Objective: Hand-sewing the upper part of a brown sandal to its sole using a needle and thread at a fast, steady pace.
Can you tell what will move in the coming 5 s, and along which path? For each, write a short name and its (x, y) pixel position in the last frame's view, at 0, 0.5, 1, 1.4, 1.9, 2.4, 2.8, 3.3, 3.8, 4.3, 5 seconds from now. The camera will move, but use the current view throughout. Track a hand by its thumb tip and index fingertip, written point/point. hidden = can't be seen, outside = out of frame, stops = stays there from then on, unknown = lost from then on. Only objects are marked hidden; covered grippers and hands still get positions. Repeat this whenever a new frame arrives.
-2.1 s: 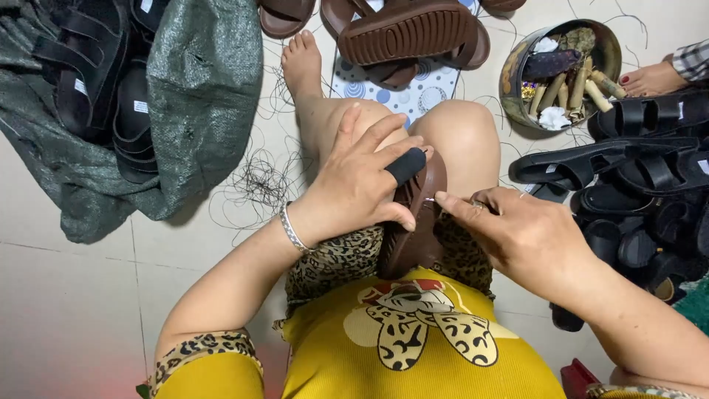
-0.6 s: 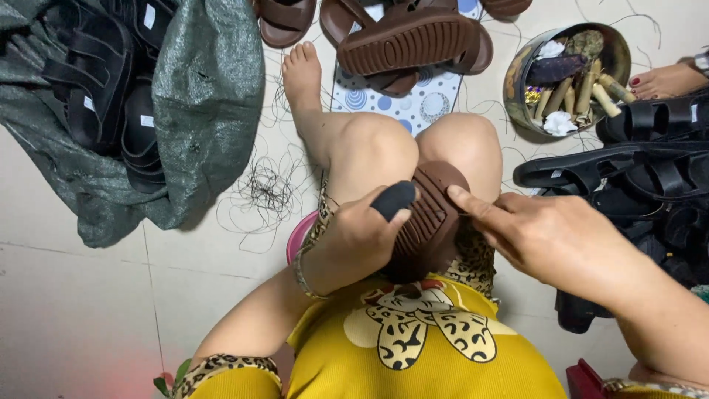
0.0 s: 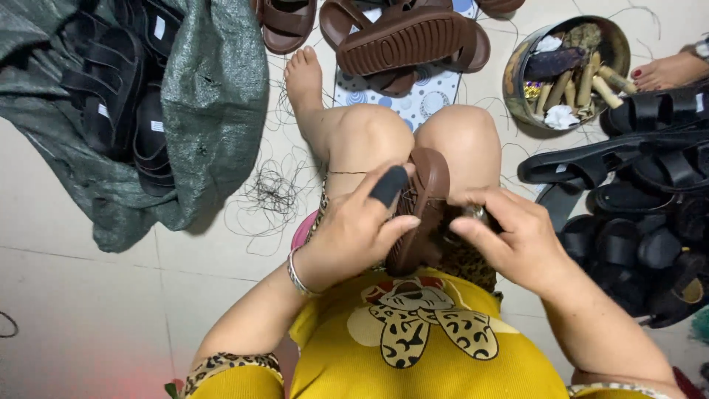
brown sandal: (419, 213) (413, 212) (411, 210) (411, 209) (416, 199) (420, 196) (416, 195) (404, 208) (413, 211) stops
wooden-handled sewing awl: (474, 214) (468, 200) (453, 200) (440, 200) (463, 212) (478, 214) (492, 215) (496, 228) (500, 240) (479, 209) (465, 210)
dark sewing thread strand: (352, 173) (376, 190) (326, 174) (329, 184) (361, 179) (366, 177) (369, 178) (356, 181) (384, 187) (459, 131) (437, 208)
left hand: (413, 220)/(407, 168) (385, 206)/(366, 144) (419, 208)/(387, 201) (394, 204)/(395, 206) (427, 241)/(420, 243) (435, 250)/(424, 253) (449, 246)/(439, 251) (393, 244)/(370, 251) (351, 181)/(343, 207) (397, 224)/(369, 243) (401, 256)/(367, 272)
right hand: (458, 227)/(458, 199) (479, 224)/(442, 195) (445, 201)/(447, 180) (440, 203)/(442, 186) (473, 216)/(469, 218) (489, 213)/(486, 222) (493, 214)/(475, 211) (479, 233)/(458, 212) (476, 251)/(473, 260) (441, 207)/(446, 164) (481, 175)/(465, 199)

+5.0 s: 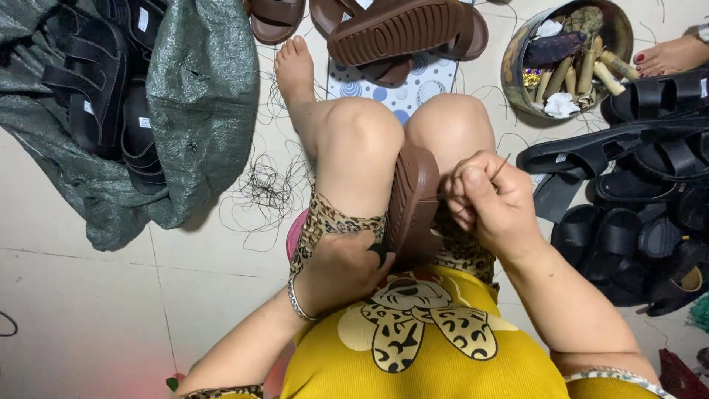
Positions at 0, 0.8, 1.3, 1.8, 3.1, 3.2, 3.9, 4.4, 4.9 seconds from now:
wooden-handled sewing awl: (462, 200) (446, 202) (429, 195) (444, 201) (458, 201) (465, 200) (515, 194) (475, 226) hidden
dark sewing thread strand: (432, 199) (460, 173) (460, 173) (451, 176) (457, 174) (458, 170) (458, 196) (456, 183) (445, 189)
left hand: (399, 251)/(365, 268) (400, 225)/(402, 139) (410, 218)/(414, 141) (390, 230)/(404, 217) (391, 222)/(382, 232) (395, 219)/(387, 231) (381, 200)/(385, 192) (423, 220)/(405, 222) (438, 185)/(425, 199)
right hand: (476, 164)/(461, 190) (458, 219)/(433, 193) (441, 210)/(443, 191) (440, 211)/(441, 183) (462, 225)/(431, 186) (439, 206)/(436, 187) (550, 219)/(519, 176) (444, 236)/(449, 241) (460, 182)/(452, 182)

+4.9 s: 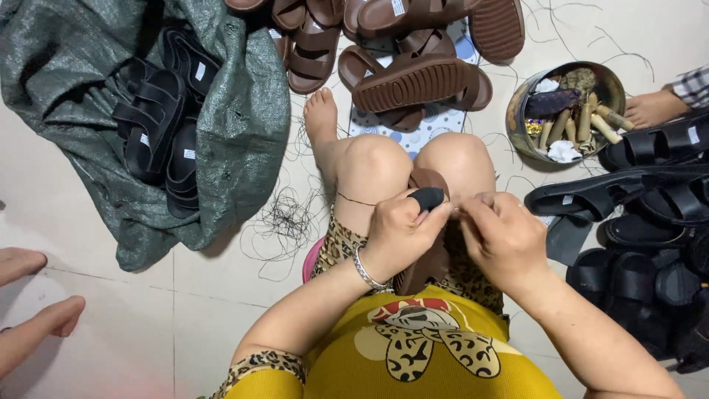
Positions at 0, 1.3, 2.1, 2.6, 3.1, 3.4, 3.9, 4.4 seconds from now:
brown sandal: (427, 233) (427, 233) (427, 233) (427, 233) (427, 233) (427, 233) (427, 233) (359, 278)
wooden-handled sewing awl: hidden (461, 217) hidden hidden hidden hidden (499, 199) (465, 242)
red thread snips: hidden (499, 160) (499, 160) (499, 160) (499, 160) (493, 166) (530, 163) outside
dark sewing thread strand: (454, 211) (433, 214) (437, 209) (437, 206) (403, 229) (387, 249) (425, 209) (411, 226)
left hand: (447, 204)/(436, 218) (395, 224)/(400, 212) (425, 152)/(416, 163) (345, 34)/(360, 45) (208, 165)/(199, 173) (225, 220)/(216, 230) (367, 223)/(319, 162) (397, 242)/(364, 222)
right hand: (468, 206)/(460, 204) (475, 216)/(460, 215) (451, 243)/(443, 205) (486, 179)/(485, 215) (494, 169)/(495, 178) (463, 191)/(482, 192) (501, 164)/(504, 144) (491, 214)/(469, 188)

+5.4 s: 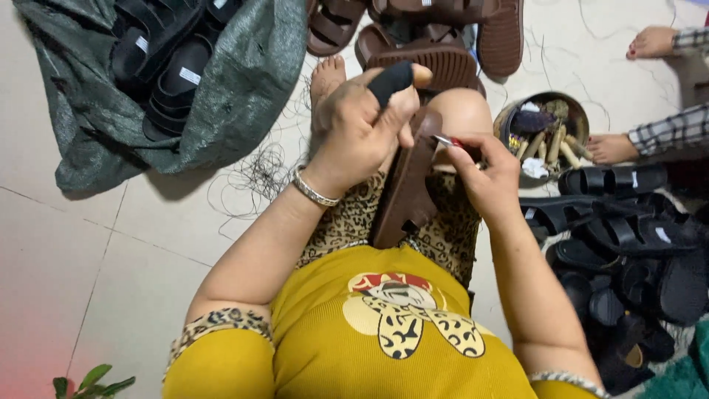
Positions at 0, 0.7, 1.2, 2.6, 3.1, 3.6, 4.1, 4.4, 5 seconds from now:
brown sandal: (408, 183) (408, 174) (408, 178) (403, 181) (444, 88) (463, 111) (462, 108) (457, 109) (454, 116)
wooden-handled sewing awl: hidden hidden hidden hidden (514, 227) (491, 201) (486, 186) (500, 195) (496, 195)
red thread snips: (452, 143) (474, 130) (469, 134) hidden hidden (507, 189) stops
dark sewing thread strand: (427, 131) (356, 122) (351, 125) hidden hidden hidden hidden hidden hidden
left hand: (417, 101)/(427, 84) (410, 142)/(375, 156) (409, 142)/(383, 160) (457, 114)/(420, 100) (425, 165)/(421, 115) (434, 204)/(428, 136) (445, 203)/(451, 130) (448, 204)/(454, 129) (440, 223)/(435, 135)
right hand: (454, 152)/(457, 143) (479, 142)/(476, 133) (477, 142)/(475, 133) (505, 168)/(507, 176) (527, 191)/(529, 185) (481, 213)/(468, 192) (493, 197)/(474, 179) (506, 216)/(478, 179) (465, 205)/(470, 191)

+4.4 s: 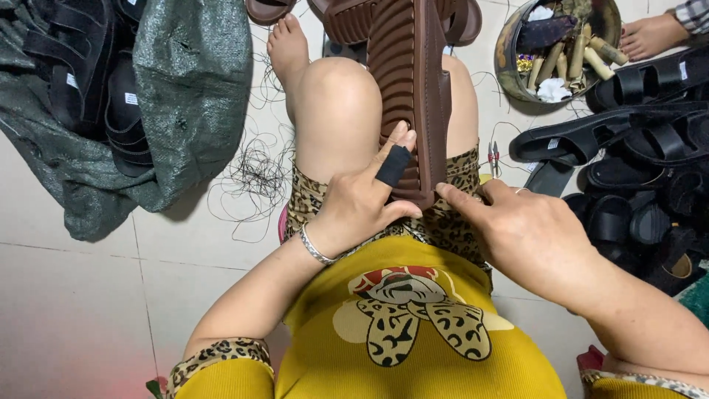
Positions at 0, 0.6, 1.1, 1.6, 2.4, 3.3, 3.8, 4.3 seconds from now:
wooden-handled sewing awl: (476, 197) (469, 204) (463, 210) stops
dark sewing thread strand: hidden hidden hidden hidden hidden hidden (196, 141) (129, 217)
tangle of dark threads: (259, 177) (259, 177) (259, 177) (255, 174) (249, 168) (284, 167) (220, 162) (177, 220)
left hand: (421, 211)/(407, 134) (415, 233)/(386, 144) (302, 380)/(368, 261) (224, 181)/(271, 168) (276, 140)/(279, 149) (288, 142)/(285, 145) (190, 139)/(191, 132) (116, 221)/(106, 211)
right hand: (487, 220)/(450, 181) (437, 217)/(439, 203) (376, 279)/(369, 287) (496, 177)/(481, 203) (579, 130)/(562, 136) (540, 107)/(539, 124) (539, 120)/(532, 129) (592, 141)/(571, 142)

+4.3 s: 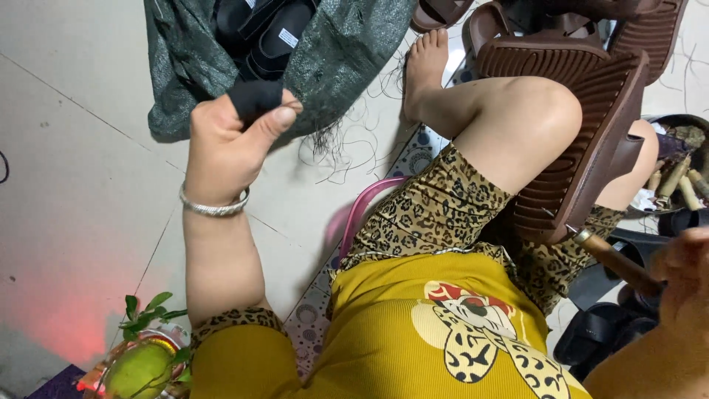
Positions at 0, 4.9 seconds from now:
tangle of dark threads: (326, 144) (313, 157)
left hand: (292, 114)/(291, 101) (135, 121)/(126, 112)
right hand: outside/(686, 243) (664, 260)/(676, 275)

